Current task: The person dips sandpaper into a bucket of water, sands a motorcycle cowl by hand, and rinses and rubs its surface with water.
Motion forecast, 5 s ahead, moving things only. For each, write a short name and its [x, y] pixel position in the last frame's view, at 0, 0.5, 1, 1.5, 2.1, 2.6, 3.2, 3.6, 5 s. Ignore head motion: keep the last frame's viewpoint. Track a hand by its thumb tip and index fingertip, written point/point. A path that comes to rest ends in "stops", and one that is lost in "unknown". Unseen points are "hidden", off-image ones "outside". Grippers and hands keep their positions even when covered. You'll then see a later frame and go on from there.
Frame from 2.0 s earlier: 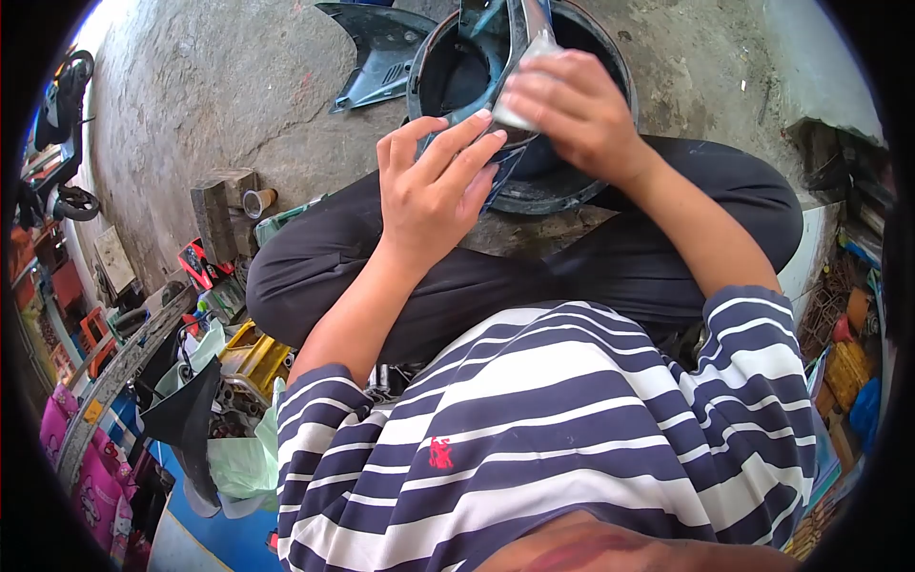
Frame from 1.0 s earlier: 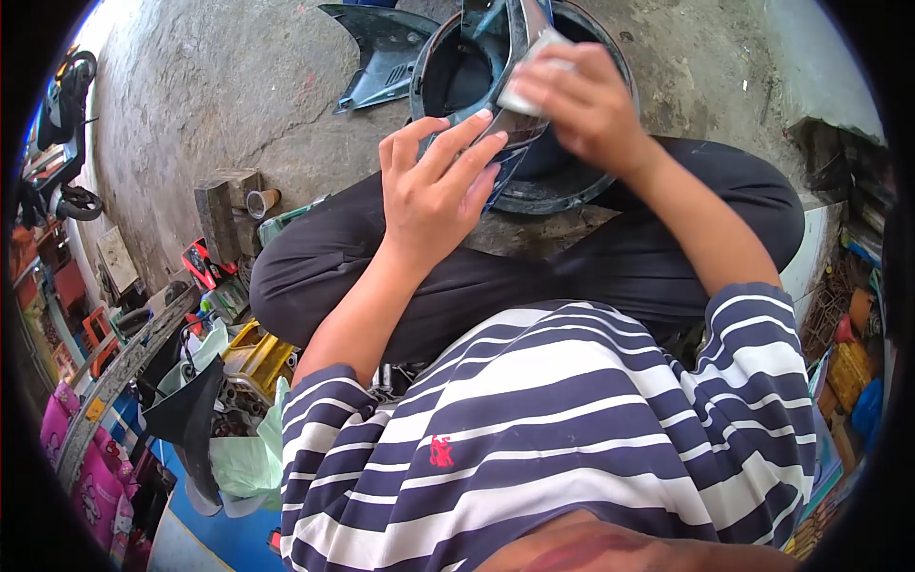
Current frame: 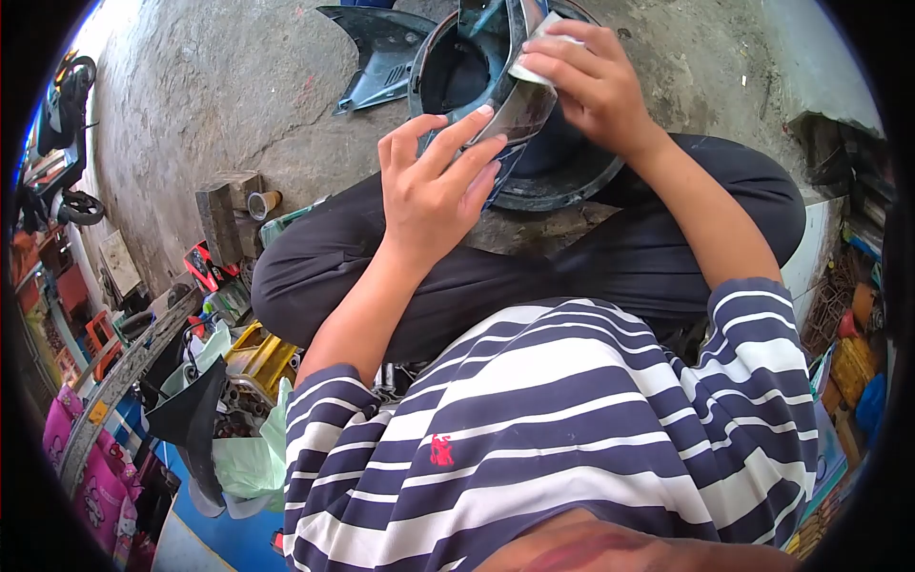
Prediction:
blue and chrome motorcycle cowl: [516, 89] [517, 90] [506, 78] [510, 72] [510, 70] stops
folded piece of sandpaper: [538, 51] [537, 51] [532, 68] [519, 96] [527, 68] [521, 94] [524, 85] [527, 86] [515, 99]
left hand: [485, 168]/[495, 146] [485, 174]/[490, 163] [480, 171]/[485, 163] [481, 171]/[486, 161] [482, 171]/[489, 155] [480, 170]/[483, 149] [483, 171]/[488, 152] [482, 169]/[484, 150] [473, 164]/[478, 147]
right hand: [550, 78]/[526, 57] [550, 78]/[527, 58] [546, 97]/[522, 79] [535, 115]/[510, 101] [540, 101]/[518, 78] [536, 116]/[508, 94] [540, 103]/[512, 82] [536, 119]/[510, 100] [530, 127]/[500, 110]

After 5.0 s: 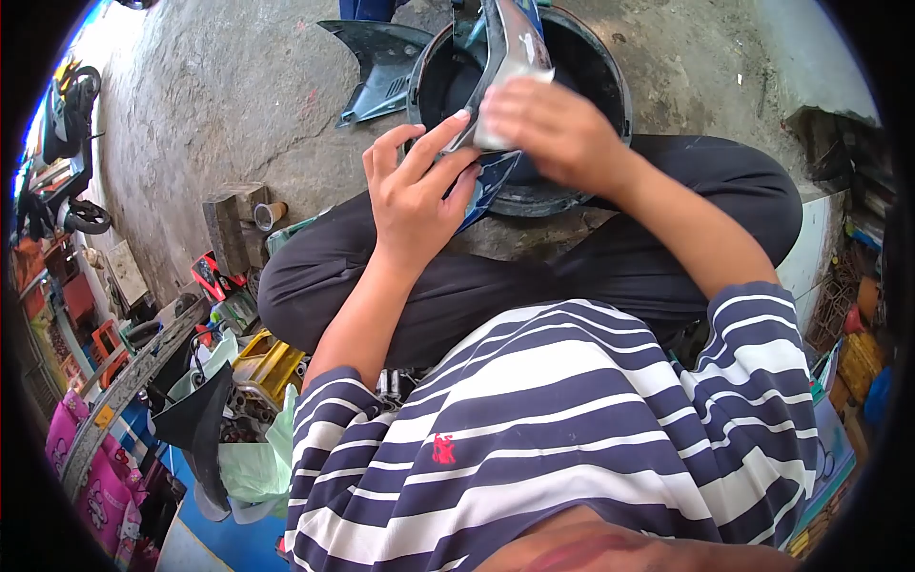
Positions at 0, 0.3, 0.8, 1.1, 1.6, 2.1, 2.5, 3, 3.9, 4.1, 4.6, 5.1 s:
blue and chrome motorcycle cowl: [499, 74] [501, 75] [503, 97] [494, 85] [494, 91] [501, 100] [494, 83] [495, 80] [503, 100] stops
folded piece of sandpaper: [506, 107] [496, 125] [519, 67] [514, 80] [517, 72] [517, 67] [510, 98] [508, 100] [517, 76] stops
right hand: [522, 134]/[492, 119] [519, 135]/[490, 123] [534, 92]/[510, 69] [534, 109]/[501, 93] [532, 108]/[503, 86] [536, 93]/[505, 73] [524, 134]/[493, 121] [521, 137]/[493, 122] [537, 106]/[510, 86] [535, 104]/[510, 82] [536, 101]/[510, 79] [539, 98]/[512, 76]

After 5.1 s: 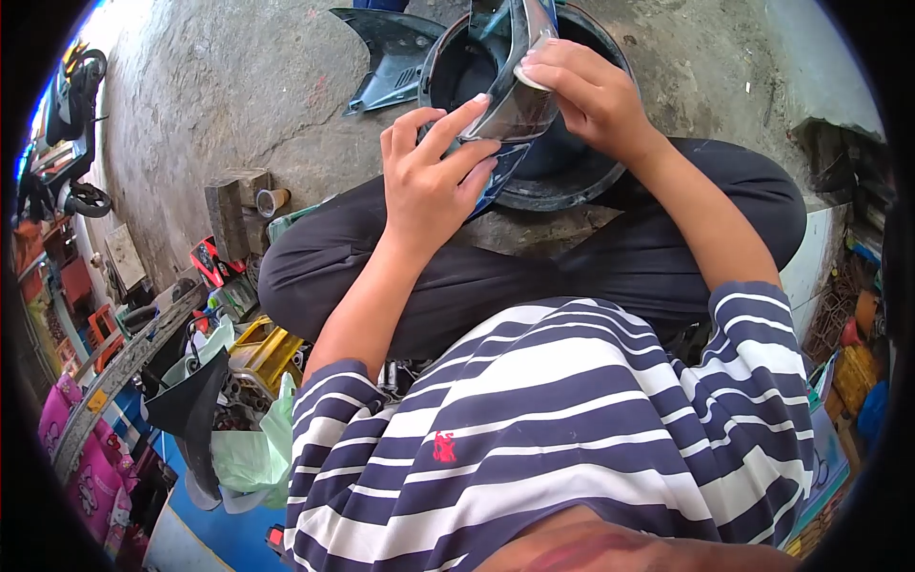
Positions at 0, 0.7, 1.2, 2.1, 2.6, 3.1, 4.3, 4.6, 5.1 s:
blue and chrome motorcycle cowl: [519, 92] [518, 95] [520, 88] [518, 86] [516, 98] [515, 94] [546, 64] [556, 76] [561, 83]
folded piece of sandpaper: [533, 66] [529, 70] [531, 59] [531, 51] [530, 72] [536, 64] outside outside [617, 18]
left hand: [484, 168]/[489, 149] [484, 164]/[488, 147] [482, 165]/[484, 146] [481, 168]/[478, 157] [482, 167]/[479, 153] [481, 165]/[481, 147] [502, 168]/[502, 146] [507, 164]/[507, 134] [514, 177]/[530, 122]
right hand: [554, 92]/[529, 69] [547, 91]/[524, 69] [548, 87]/[528, 66] [552, 76]/[526, 58] [551, 93]/[522, 77] [548, 83]/[528, 64] outside outside [615, 2]/outside

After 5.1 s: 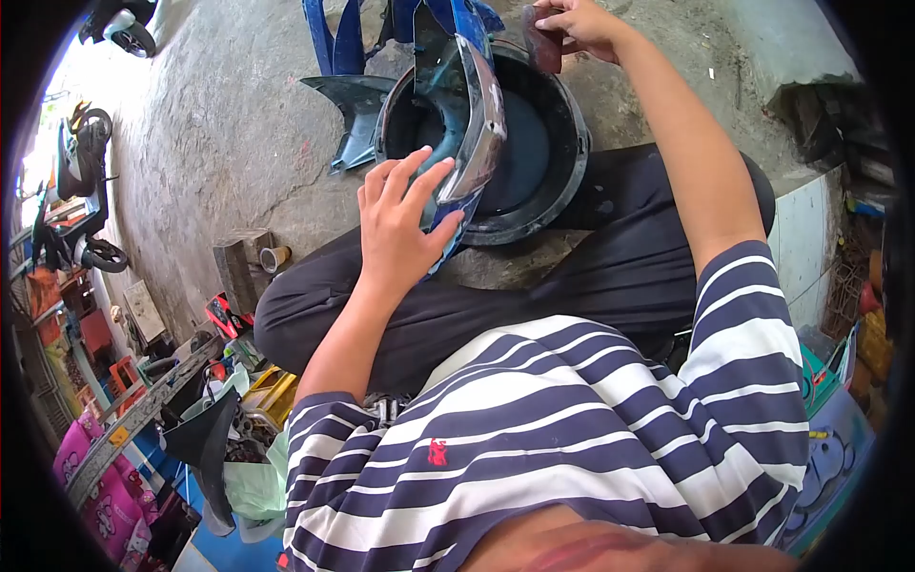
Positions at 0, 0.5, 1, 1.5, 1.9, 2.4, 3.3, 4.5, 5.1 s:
blue and chrome motorcycle cowl: [475, 122] [477, 128] [483, 121] [485, 127] [482, 130] [449, 134] [435, 143] [441, 132] [443, 130]
folded piece of sandpaper: [543, 40] [568, 46] [559, 63] [549, 77] stops
left hand: [451, 217]/[449, 165] [451, 219]/[442, 170] [454, 220]/[462, 165] [459, 228]/[472, 177] [451, 227]/[473, 193] [406, 220]/[411, 188] [404, 212]/[406, 195] [401, 207]/[399, 190] [401, 205]/[399, 190]
right hand: [538, 25]/[528, 18] [573, 33]/[571, 22] [570, 54]/[564, 50] [550, 60]/[547, 63] [541, 104]/[543, 102] [516, 155]/[513, 146] [414, 75]/[421, 99] [452, 194]/[421, 129] [465, 166]/[435, 100]

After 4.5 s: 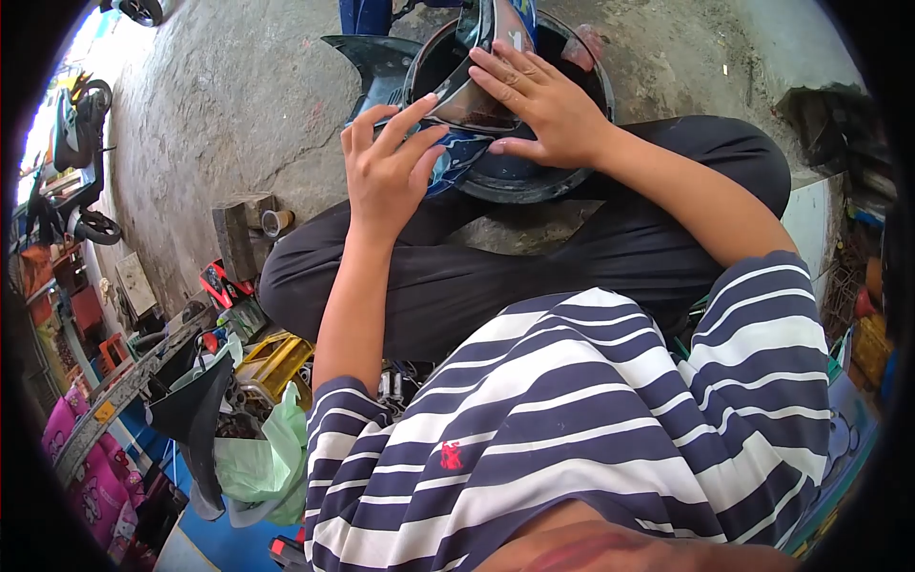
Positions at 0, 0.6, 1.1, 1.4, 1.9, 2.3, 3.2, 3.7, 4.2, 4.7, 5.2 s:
right hand: [492, 143]/[469, 72] [507, 116]/[486, 46] [541, 149]/[543, 144] [512, 149]/[519, 164] outside [544, 198]/[533, 169] [484, 73]/[487, 97] [460, 56]/[456, 65] [550, 152]/[555, 151] [480, 86]/[465, 85] [496, 127]/[442, 88]

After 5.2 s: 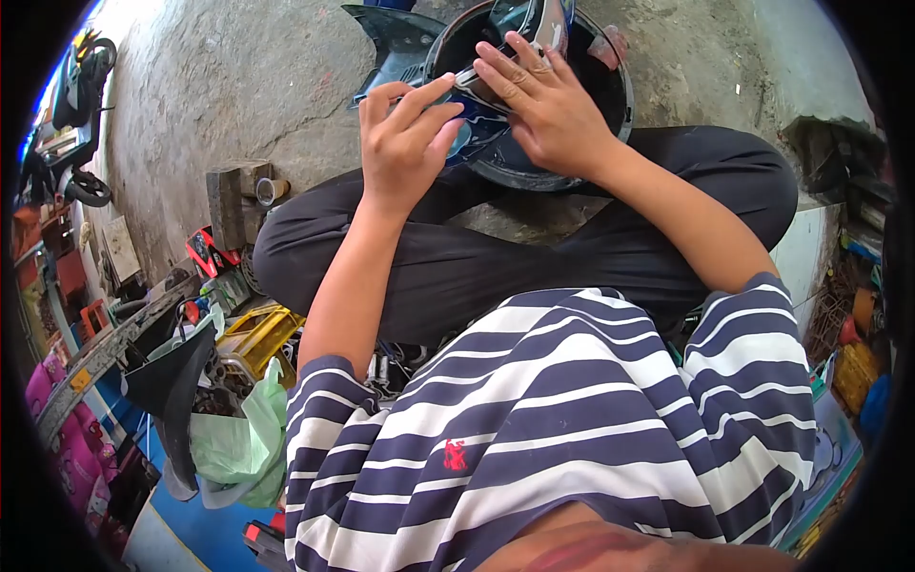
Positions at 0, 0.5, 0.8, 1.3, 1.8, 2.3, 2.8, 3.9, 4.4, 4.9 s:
blue and chrome motorcycle cowl: [520, 66] [517, 64] [516, 64] [517, 61] [519, 58] [524, 55] [525, 58] [456, 37] [530, 43] [502, 50]
left hand: [456, 125]/[457, 109] [455, 122]/[456, 107] [454, 123]/[455, 108] [454, 123]/[456, 109] [452, 120]/[454, 107] [451, 119]/[457, 105] [447, 120]/[454, 108] outside [505, 20]/[429, 7] [492, 48]/[456, 14]
right hand: [522, 109]/[476, 61] [519, 103]/[482, 50] [523, 99]/[491, 42] [515, 104]/[481, 49] [539, 76]/[520, 13] [525, 21]/outside [532, 27]/outside [557, 40]/[598, 62] [561, 45]/[556, 45] [520, 78]/[514, 78]

